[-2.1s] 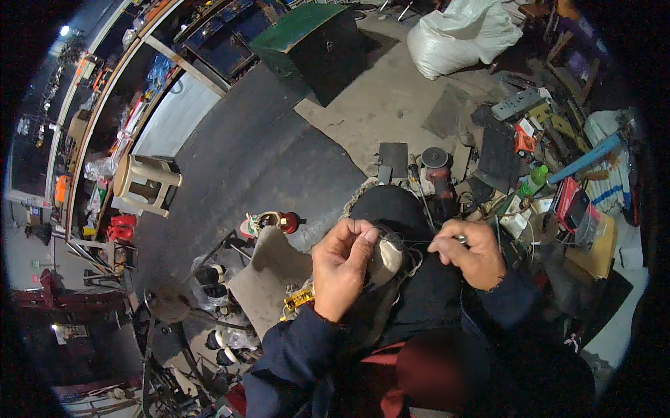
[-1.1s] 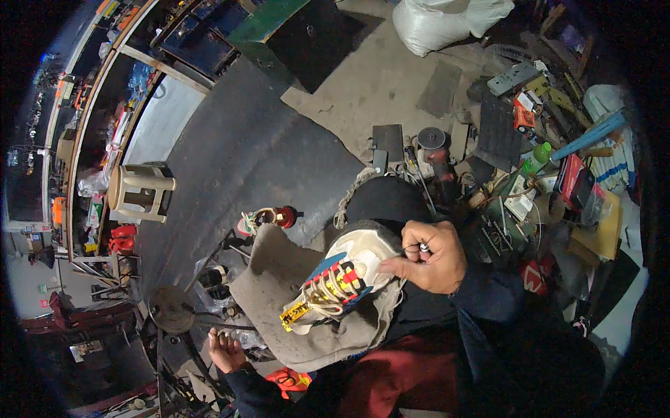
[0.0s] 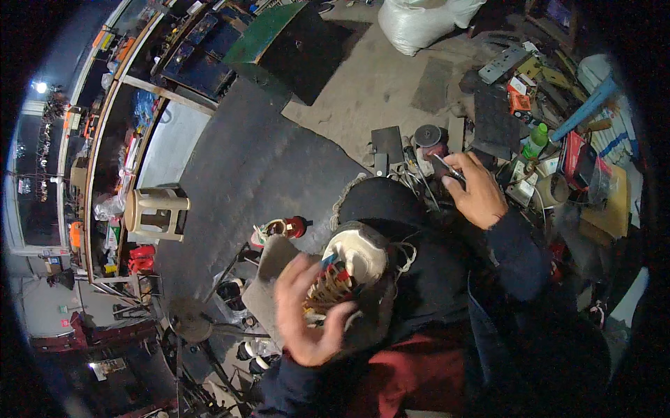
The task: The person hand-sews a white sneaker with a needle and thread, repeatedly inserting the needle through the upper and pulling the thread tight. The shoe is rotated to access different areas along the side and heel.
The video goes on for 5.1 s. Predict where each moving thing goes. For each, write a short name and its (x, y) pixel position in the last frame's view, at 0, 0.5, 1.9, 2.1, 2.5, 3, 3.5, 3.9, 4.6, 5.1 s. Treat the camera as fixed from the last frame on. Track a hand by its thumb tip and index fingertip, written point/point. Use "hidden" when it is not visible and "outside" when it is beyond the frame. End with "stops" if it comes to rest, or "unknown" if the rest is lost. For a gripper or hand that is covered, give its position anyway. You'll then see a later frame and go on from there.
white sneaker with blue panels and yellow tongue: (343, 274) (351, 265) (327, 267) (325, 264) (343, 265) (334, 286) (336, 283) (337, 283) (349, 263) (331, 277)
metal stitching awl: (448, 167) (401, 254) (382, 242) (383, 242) (398, 236) (404, 231) (417, 234) (405, 245) (431, 223) (425, 221)
left hand: (342, 301)/(307, 268) (388, 268)/(350, 211) (384, 257)/(367, 212) (387, 255)/(367, 213) (320, 287)/(311, 263) (252, 369)/(249, 368) (308, 322)/(308, 319) (293, 331)/(302, 322) (362, 287)/(380, 242) (363, 283)/(380, 241)
right hand: (442, 177)/(443, 167) (416, 268)/(395, 243) (403, 239)/(388, 241) (398, 240)/(391, 240) (410, 236)/(397, 233) (416, 235)/(405, 231) (425, 235)/(413, 230) (413, 249)/(405, 243) (437, 228)/(435, 224) (427, 224)/(426, 219)

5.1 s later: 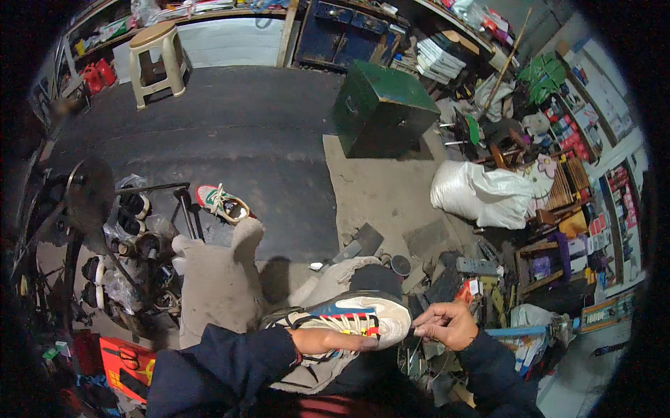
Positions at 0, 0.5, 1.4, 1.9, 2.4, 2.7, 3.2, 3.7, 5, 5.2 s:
white sneaker with blue panels and yellow tongue: (348, 324) (350, 327) (349, 324) (352, 328) (362, 323) (367, 323) (386, 315) (386, 315) (368, 328) (351, 325)
metal stitching awl: (416, 327) (421, 324) (421, 317) (422, 313) (418, 308) (414, 309) (430, 332) (406, 325) (427, 315) (413, 317)
thin sewing thread: hidden hidden hidden hidden hidden hidden (420, 331) (407, 310) hidden hidden
left hand: (375, 345)/(390, 321) (350, 303)/(369, 316) (333, 293)/(348, 307) (305, 334)/(299, 335) (214, 319)/(224, 328) (70, 284)/(86, 302) (384, 339)/(412, 326) (402, 317)/(396, 317) (278, 282)/(288, 287) (147, 274)/(160, 277)
right hand: (417, 330)/(416, 327) (408, 336)/(419, 322) (487, 335)/(473, 330) (388, 321)/(412, 318) (383, 314)/(408, 312) (384, 314)/(405, 312) (439, 341)/(426, 335) (412, 336)/(404, 324) (414, 324)/(412, 310) (385, 332)/(405, 323)

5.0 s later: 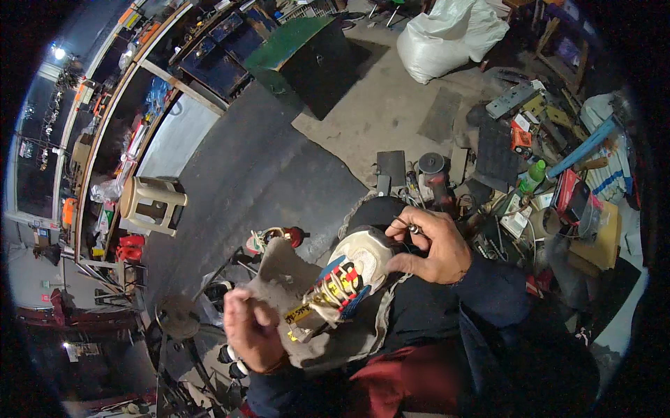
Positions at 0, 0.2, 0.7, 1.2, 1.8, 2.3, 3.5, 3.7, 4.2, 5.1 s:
white sneaker with blue panels and yellow tongue: (342, 283) (340, 283) (337, 283) (342, 280) (345, 255) (338, 251) (352, 256) (353, 251) (339, 290) (340, 292)
metal stitching awl: (411, 228) (409, 235) (405, 250) (413, 237) (402, 257) (384, 261) (381, 253) (382, 252) (411, 255) (428, 248)
left hand: (242, 294)/(258, 291) (218, 332)/(226, 328) (221, 355)/(228, 356) (227, 337)/(231, 336) (371, 266)/(358, 209) (364, 264)/(354, 210) (377, 269)/(377, 227) (372, 268)/(369, 217) (204, 350)/(220, 351) (280, 343)/(288, 345)
right hand: (390, 251)/(397, 231) (379, 271)/(408, 245) (370, 274)/(404, 259) (382, 259)/(407, 251) (421, 266)/(407, 238) (394, 270)/(374, 245) (390, 253)/(387, 253) (390, 251)/(387, 250) (421, 258)/(410, 251) (432, 254)/(421, 247)

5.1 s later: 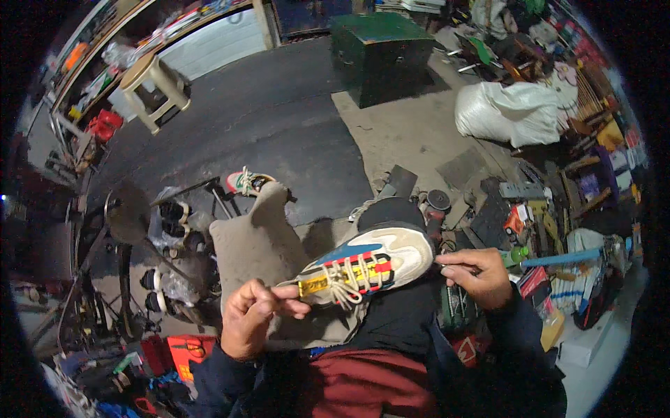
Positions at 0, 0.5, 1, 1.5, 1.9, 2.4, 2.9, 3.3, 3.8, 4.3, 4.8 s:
white sneaker with blue panels and yellow tongue: (363, 270) (371, 260) (352, 255) (330, 270) (334, 279) (341, 257) (361, 268) (343, 265) (375, 253) (439, 239) (439, 239)
metal stitching awl: (447, 264) (442, 264) (460, 249) (455, 253) (458, 235) (469, 217) (454, 220) (440, 223) (431, 224) (438, 253) (418, 259)
thin sewing thread: hidden hidden hidden hidden hidden hidden hidden hidden hidden (424, 237) (410, 249)
left hand: (270, 300)/(272, 305) (335, 304)/(355, 272) (413, 274)/(426, 243) (393, 260)/(418, 251) (367, 239)/(396, 239) (356, 234)/(378, 236) (353, 241)/(375, 240) (334, 274)/(340, 275) (191, 307)/(193, 323) (335, 273)/(329, 282) (402, 254)/(412, 243)
right hand: (448, 271)/(440, 261) (445, 269)/(436, 264) (461, 252)/(458, 249) (451, 250)/(452, 247) (443, 253)/(455, 236) (453, 226)/(473, 226) (560, 215)/(542, 237) (406, 235)/(432, 228) (392, 235)/(423, 230) (442, 234)/(431, 242) (427, 270)/(422, 254)

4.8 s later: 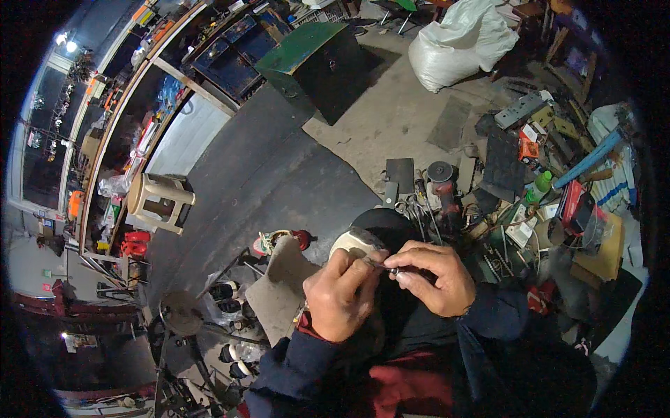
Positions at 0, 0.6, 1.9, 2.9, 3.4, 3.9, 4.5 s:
white sneaker with blue panels and yellow tongue: (351, 261) (351, 261) (334, 287) (342, 283) (334, 276) (256, 344) (267, 347)
metal stitching awl: (389, 270) (406, 259) (403, 236) (411, 232) (423, 225) (347, 260) (348, 203)
beige frayed cloth: (285, 295) (285, 295) (285, 295) (285, 295) (285, 295) (343, 306) (344, 284)
thin sewing thread: (377, 264) (384, 250) hidden hidden hidden hidden hidden
left hand: (374, 270)/(374, 259) (355, 243)/(353, 247) (240, 348)/(244, 345) (314, 311)/(286, 271) (356, 281)/(300, 219) (229, 341)/(194, 300) (231, 338)/(207, 307)
right hand: (403, 276)/(392, 263) (425, 242)/(412, 252) (369, 267)/(397, 250) (384, 241)/(396, 238) (406, 237)/(408, 225) (354, 282)/(359, 254) (345, 214)/(350, 204)

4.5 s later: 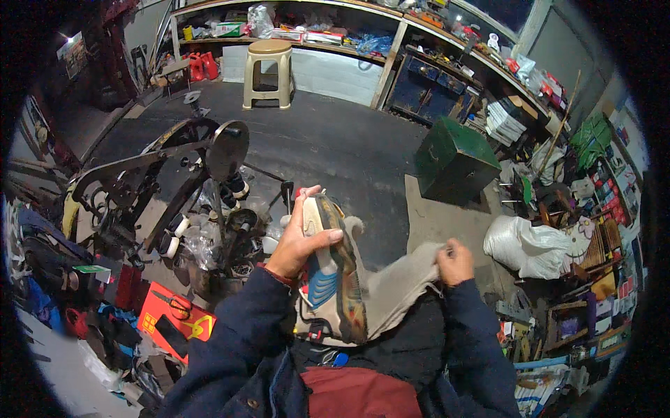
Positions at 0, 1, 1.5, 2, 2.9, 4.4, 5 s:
white sneaker with blue panels and yellow tongue: (331, 270) (376, 290) (327, 241) (374, 272) (381, 276) (388, 276) (388, 279)
metal stitching awl: (449, 250) hidden hidden hidden (425, 305) (446, 262) (435, 281)
beige frayed cloth: (382, 287) (418, 306) (384, 292) (406, 298) (390, 280) stops
left hand: (339, 232)/(320, 186) (426, 261)/(417, 196) (357, 194)/(339, 138) (423, 240)/(410, 184) (410, 230)/(403, 212) (416, 240)/(410, 214) (416, 241)/(410, 214)
right hand: (443, 253)/(446, 251) (405, 367)/(407, 353) (318, 361)/(311, 343) (325, 391)/(309, 382) (407, 309)/(408, 292) (426, 265)/(421, 273) (413, 283)/(410, 289)

